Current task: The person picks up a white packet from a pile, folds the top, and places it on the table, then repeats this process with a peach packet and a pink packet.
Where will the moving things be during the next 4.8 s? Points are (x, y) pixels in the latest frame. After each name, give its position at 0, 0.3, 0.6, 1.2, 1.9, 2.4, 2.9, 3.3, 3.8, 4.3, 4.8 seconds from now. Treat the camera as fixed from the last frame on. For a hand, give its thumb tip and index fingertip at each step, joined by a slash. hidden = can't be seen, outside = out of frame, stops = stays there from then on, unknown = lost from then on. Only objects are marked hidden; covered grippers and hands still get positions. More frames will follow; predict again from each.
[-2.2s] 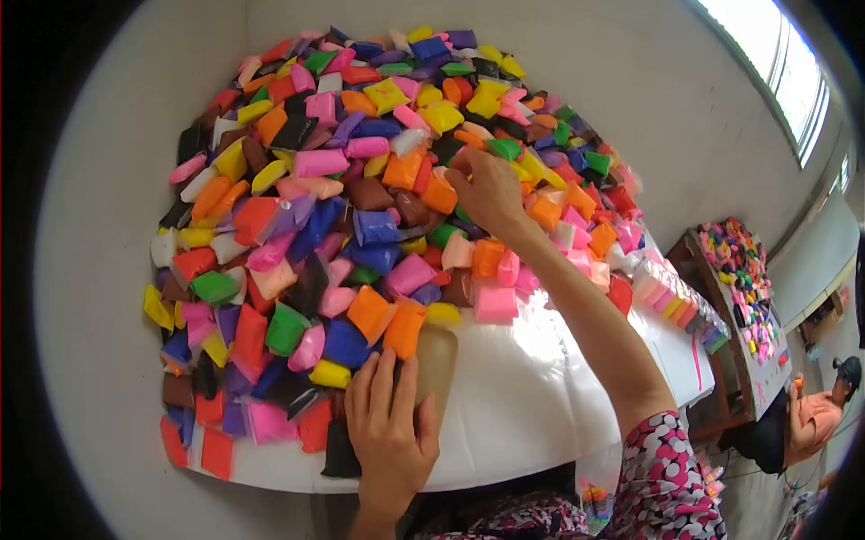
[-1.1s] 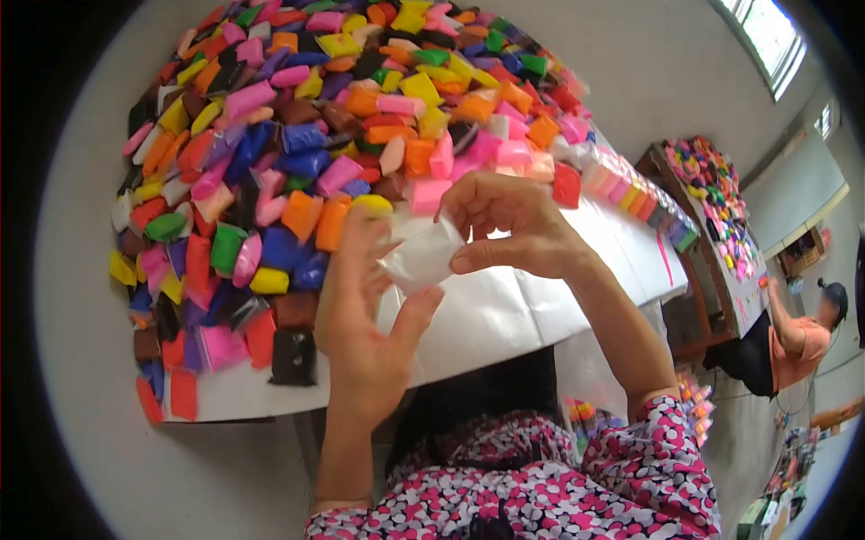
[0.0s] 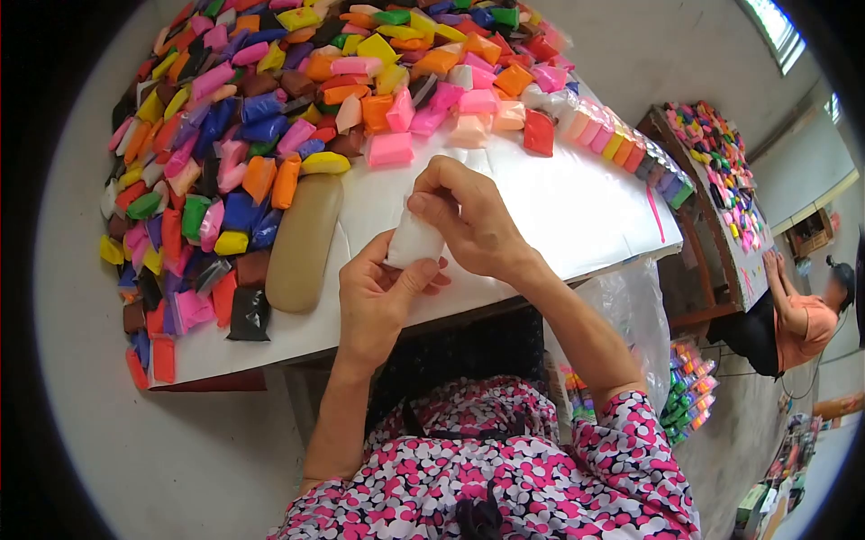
left hand: (437, 261)/(433, 241) (437, 262)/(429, 238) (428, 263)/(422, 232) (404, 248)/(409, 229) (413, 264)/(398, 221) (414, 269)/(402, 269) (405, 263)/(398, 265) (412, 269)/(408, 265) (417, 274)/(412, 269) (413, 229)/(425, 237) (407, 219)/(425, 233)
right hand: (412, 205)/(424, 195) (401, 215)/(421, 212) (414, 202)/(431, 202) (423, 208)/(433, 214) (437, 183)/(454, 208) (424, 195)/(445, 221) (439, 226)/(429, 223) (449, 235)/(432, 237) (451, 244)/(440, 241) (444, 262)/(452, 238) (425, 273)/(435, 251)

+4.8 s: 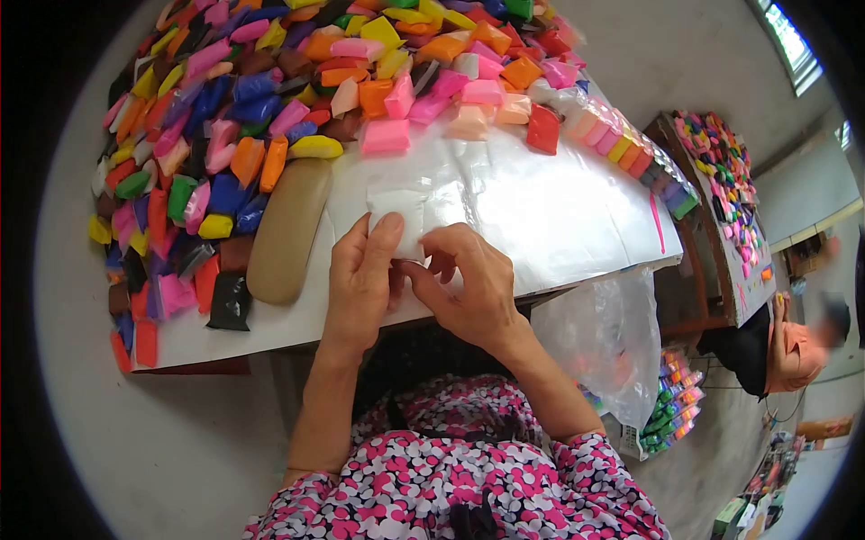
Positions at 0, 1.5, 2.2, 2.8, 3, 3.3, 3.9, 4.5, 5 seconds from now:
white clay packet: (401, 221) (404, 226) (401, 224) (402, 221) (401, 221) (399, 222) (396, 224) (412, 226) (421, 231)
left hand: (395, 213)/(414, 228) (394, 220)/(413, 232) (403, 225)/(413, 222) (401, 223)/(410, 229) (402, 223)/(412, 231) (404, 223)/(412, 229) (390, 218)/(405, 242) (404, 247)/(423, 229) (414, 246)/(431, 241)
right hand: (412, 270)/(423, 248) (415, 268)/(430, 252) (432, 238)/(450, 211) (430, 242)/(448, 204) (424, 245)/(445, 204) (436, 241)/(454, 202) (420, 267)/(428, 247) (418, 234)/(431, 235) (467, 184)/(453, 218)

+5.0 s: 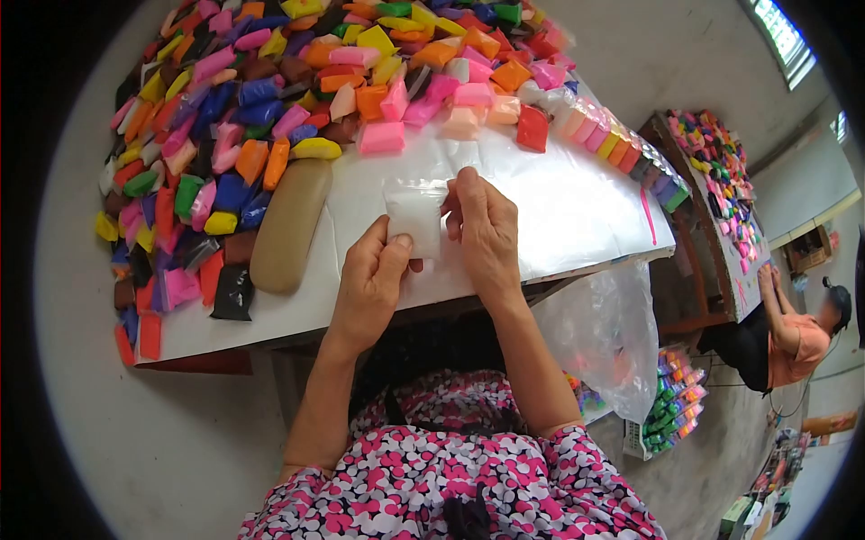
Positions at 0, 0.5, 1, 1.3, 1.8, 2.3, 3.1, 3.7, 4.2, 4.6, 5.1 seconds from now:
white clay packet: (414, 221) (437, 215) (430, 241) (430, 232) (436, 213) (445, 229) (446, 222) (452, 235) (451, 233) (449, 233) (419, 204)
left hand: (406, 234)/(423, 231) (410, 235)/(415, 248) (418, 197)/(416, 229) (412, 191)/(411, 220) (417, 188)/(425, 206) (430, 199)/(426, 212) (435, 210)/(435, 212) (445, 221)/(445, 221) (460, 249)/(460, 216) (459, 257)/(458, 227) (291, 252)/(263, 217)
right hand: (455, 176)/(444, 209) (460, 180)/(451, 204) (444, 189)/(438, 219) (457, 181)/(449, 228) (447, 208)/(432, 208) (487, 182)/(453, 206) (452, 214)/(457, 201) (460, 225)/(462, 216) (466, 224)/(467, 213) (462, 231)/(470, 220) (397, 226)/(432, 197)

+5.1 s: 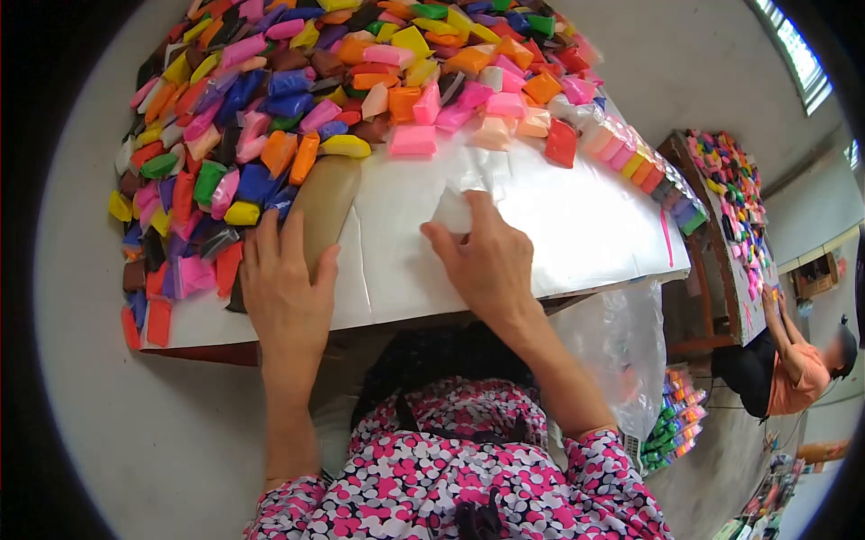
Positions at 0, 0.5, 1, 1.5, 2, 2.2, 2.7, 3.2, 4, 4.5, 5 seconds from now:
white clay packet: (451, 212) (372, 207) (374, 202) (367, 189) hidden hidden hidden hidden (373, 209) stops
left hand: (317, 251)/(291, 212) (357, 271)/(317, 208) (362, 279)/(322, 212) (392, 235)/(379, 177) (375, 214)/(372, 175) (378, 214)/(376, 178) (380, 221)/(377, 173) (385, 218)/(394, 165) (345, 241)/(338, 156) (218, 233)/(216, 206) (246, 146)/(242, 142)
right hand: (427, 233)/(464, 206) (375, 240)/(385, 189) (383, 229)/(401, 207) (387, 233)/(392, 209) (388, 222)/(395, 210) (390, 221)/(394, 208) (393, 222)/(392, 204) (392, 221)/(392, 205) (392, 241)/(390, 195) (425, 241)/(427, 199) (445, 240)/(447, 218)

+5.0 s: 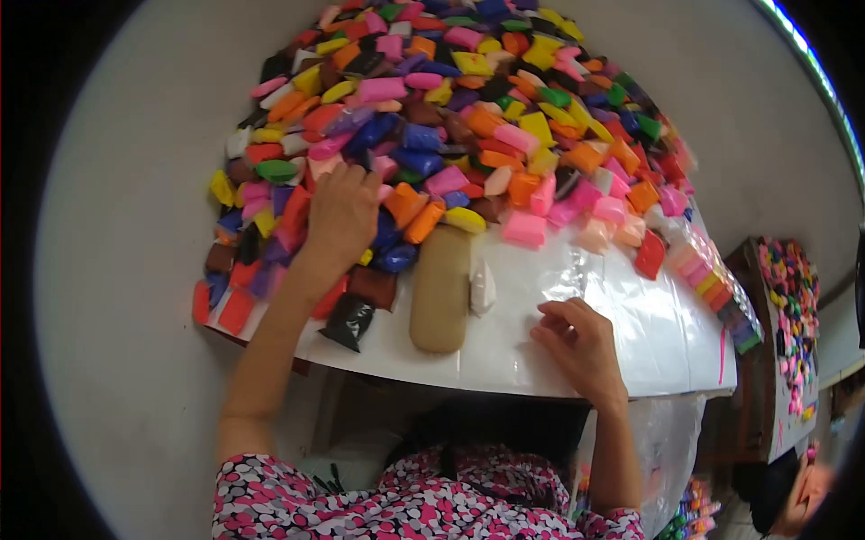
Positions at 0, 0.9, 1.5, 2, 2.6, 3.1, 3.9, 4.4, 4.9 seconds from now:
peach clay packet: (323, 165) hidden hidden (448, 252) (589, 376) (589, 389) (598, 356) (602, 350) (596, 354)
left hand: (375, 189)/(371, 184) (310, 172)/(314, 150) (320, 146)/(306, 135) (396, 259)/(414, 236) (603, 347)/(599, 358) (604, 344)/(594, 376) (608, 340)/(603, 359) (603, 345)/(601, 361) (601, 338)/(601, 359)
right hand: (538, 331)/(544, 312) (539, 337)/(548, 315) (540, 331)/(546, 317) (538, 317)/(546, 283) (612, 352)/(620, 357) (610, 351)/(612, 364) (598, 365)/(590, 382) (606, 358)/(592, 372) (619, 327)/(598, 369)

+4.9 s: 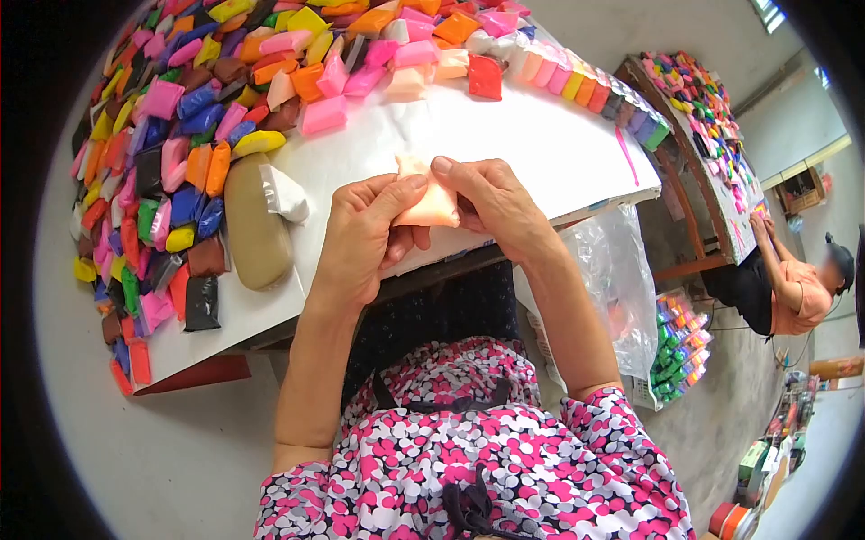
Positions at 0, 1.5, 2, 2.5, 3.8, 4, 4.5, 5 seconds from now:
peach clay packet: (427, 196) (406, 187) (402, 184) (395, 185) (423, 179) (418, 182) (450, 174) (450, 164)
left hand: (417, 174)/(434, 199) (397, 175)/(418, 200) (399, 178)/(418, 194) (379, 170)/(404, 188) (397, 202)/(407, 226) (399, 194)/(412, 220) (422, 178)/(424, 204) (432, 163)/(429, 164)
right hand: (437, 152)/(442, 212) (436, 211)/(430, 220) (441, 200)/(438, 207) (455, 202)/(440, 185) (423, 168)/(424, 200) (424, 161)/(422, 201) (457, 162)/(452, 148) (461, 161)/(470, 154)

